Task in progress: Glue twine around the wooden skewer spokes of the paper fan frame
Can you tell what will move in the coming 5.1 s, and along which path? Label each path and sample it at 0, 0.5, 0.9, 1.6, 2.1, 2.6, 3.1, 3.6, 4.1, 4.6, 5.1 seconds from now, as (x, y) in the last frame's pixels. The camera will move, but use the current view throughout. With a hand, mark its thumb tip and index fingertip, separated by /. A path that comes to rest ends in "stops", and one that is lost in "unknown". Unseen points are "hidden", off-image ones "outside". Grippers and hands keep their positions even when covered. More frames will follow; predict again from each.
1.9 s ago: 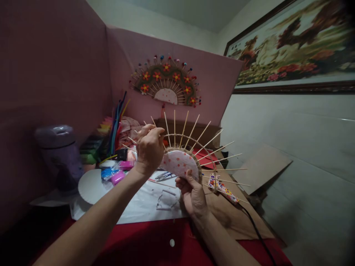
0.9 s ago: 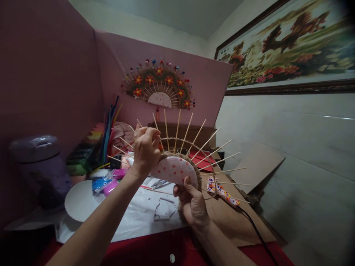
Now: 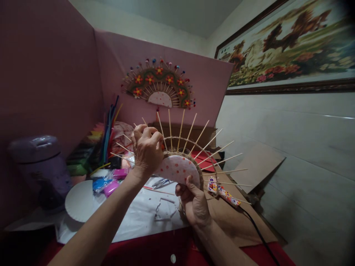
paper fan frame with skewer spokes: (176, 163) (176, 163) (175, 163) (175, 164) (174, 164) (174, 164) (184, 160) (188, 157) (178, 162) (170, 160) (154, 150)
jute twine: (165, 137) (165, 137) (165, 138) (168, 139) (167, 139) (173, 141) (184, 137) (214, 152) (206, 158) (199, 180) (192, 175)
left hand: (160, 139)/(165, 143) (161, 139)/(165, 143) (160, 140)/(164, 144) (164, 139)/(167, 142) (163, 140)/(167, 141) (169, 144)/(174, 143) (179, 149)/(179, 155) (187, 172)/(183, 184) (176, 174)/(178, 174) (170, 168)/(176, 170) (150, 155)/(152, 156)
right hand: (187, 177)/(187, 179) (187, 177)/(186, 177) (186, 177)/(185, 179) (185, 177)/(184, 179) (184, 177)/(183, 177) (184, 176)/(181, 178) (192, 170)/(187, 171) (197, 167)/(192, 168) (191, 171)/(184, 173) (177, 181)/(172, 178) (186, 182)/(193, 177)

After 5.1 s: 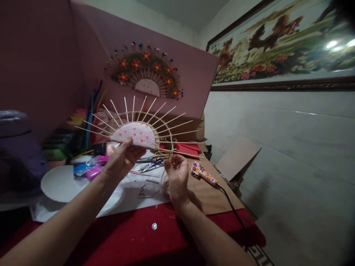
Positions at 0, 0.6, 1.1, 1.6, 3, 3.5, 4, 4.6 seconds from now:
paper fan frame with skewer spokes: (137, 133) (135, 133) (140, 139) (138, 142) (150, 149) (145, 145) (157, 151) (147, 146)
jute twine: (173, 155) (170, 156) (168, 165) (164, 167) hidden (188, 158) (184, 157) (188, 158)
left hand: (133, 138)/(136, 139) (133, 140)/(135, 137) (143, 145)/(147, 143) (147, 151)/(153, 150) (150, 156)/(152, 156) (143, 152)/(145, 149) (150, 159)/(147, 165) (143, 153)/(145, 151)
right hand: (167, 160)/(174, 157) (173, 157)/(168, 159) (165, 171)/(162, 172) (163, 173)/(158, 174) unknown

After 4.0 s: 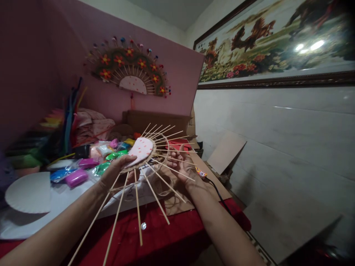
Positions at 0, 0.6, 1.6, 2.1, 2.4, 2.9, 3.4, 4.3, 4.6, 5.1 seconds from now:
paper fan frame with skewer spokes: (143, 150) (132, 146) (131, 144) (135, 146) (137, 146) (146, 153) (146, 152) (128, 146) (127, 145) (125, 145)
jute twine: (172, 154) (177, 156) (176, 157) (184, 156) (181, 156) (175, 158) (173, 157) (170, 156) (170, 157) (168, 159)
left hand: (137, 159)/(133, 165) (128, 152)/(130, 151) (129, 154)/(131, 150) unknown
right hand: (178, 145)/(174, 148) (181, 150)/(187, 157) (184, 148)/(187, 155) (200, 145)/(195, 154) unknown

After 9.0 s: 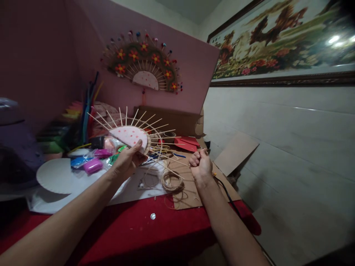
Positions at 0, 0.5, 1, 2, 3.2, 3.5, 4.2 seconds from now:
jute twine: (189, 154) (174, 157) (153, 163) (165, 161) (189, 156) (187, 152) (197, 154)
left hand: (144, 141)/(144, 147) (142, 140)/(146, 143) (143, 140)/(145, 139) (144, 143)/(148, 139) (139, 142)/(142, 136) (139, 142)/(142, 136) (144, 145)/(144, 146)

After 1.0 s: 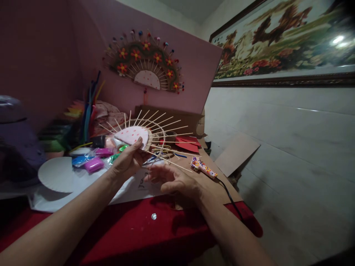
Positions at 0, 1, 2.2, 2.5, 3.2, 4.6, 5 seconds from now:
paper fan frame with skewer spokes: (135, 136) (139, 135) (135, 133) (134, 132) (135, 139) (142, 150) (142, 150)
jute twine: (154, 163) (167, 160) (190, 156) (188, 152) (199, 155) (163, 154) (172, 152)
left hand: (144, 139)/(147, 139) (145, 142)/(150, 138) (141, 141)/(143, 135) (141, 141)/(143, 135) (145, 144)/(146, 146) (162, 155)/(164, 160) (152, 140)/(151, 143)
right hand: (161, 192)/(150, 170) (167, 163)/(169, 168) (206, 142)/(204, 150) (192, 145)/(194, 149) (219, 144)/(216, 148) (164, 164)/(162, 148) (179, 154)/(175, 151)

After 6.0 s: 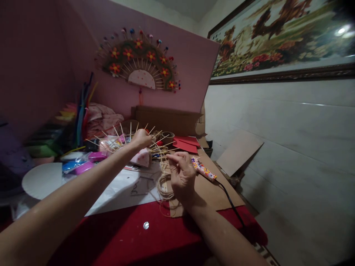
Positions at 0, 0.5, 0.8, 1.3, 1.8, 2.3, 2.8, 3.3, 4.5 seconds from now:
jute twine: (166, 157) (166, 158) (166, 157) (166, 157) (167, 158) (154, 177) (147, 172) (140, 166) (140, 170)
left hand: (154, 139)/(152, 145) (151, 142)/(153, 143) (149, 144)/(153, 144) (151, 140)/(152, 142) (169, 158)/(162, 163) (161, 178)/(162, 179) (135, 160)/(136, 165) (137, 163)/(131, 171) (137, 163)/(135, 167)
right hand: (172, 161)/(165, 157) (171, 160)/(165, 157) (170, 161)/(165, 157) (170, 162)/(165, 157) (175, 157)/(168, 158) (160, 190)/(145, 161) (155, 174)/(151, 173) (142, 160)/(145, 166) (143, 165)/(144, 170)

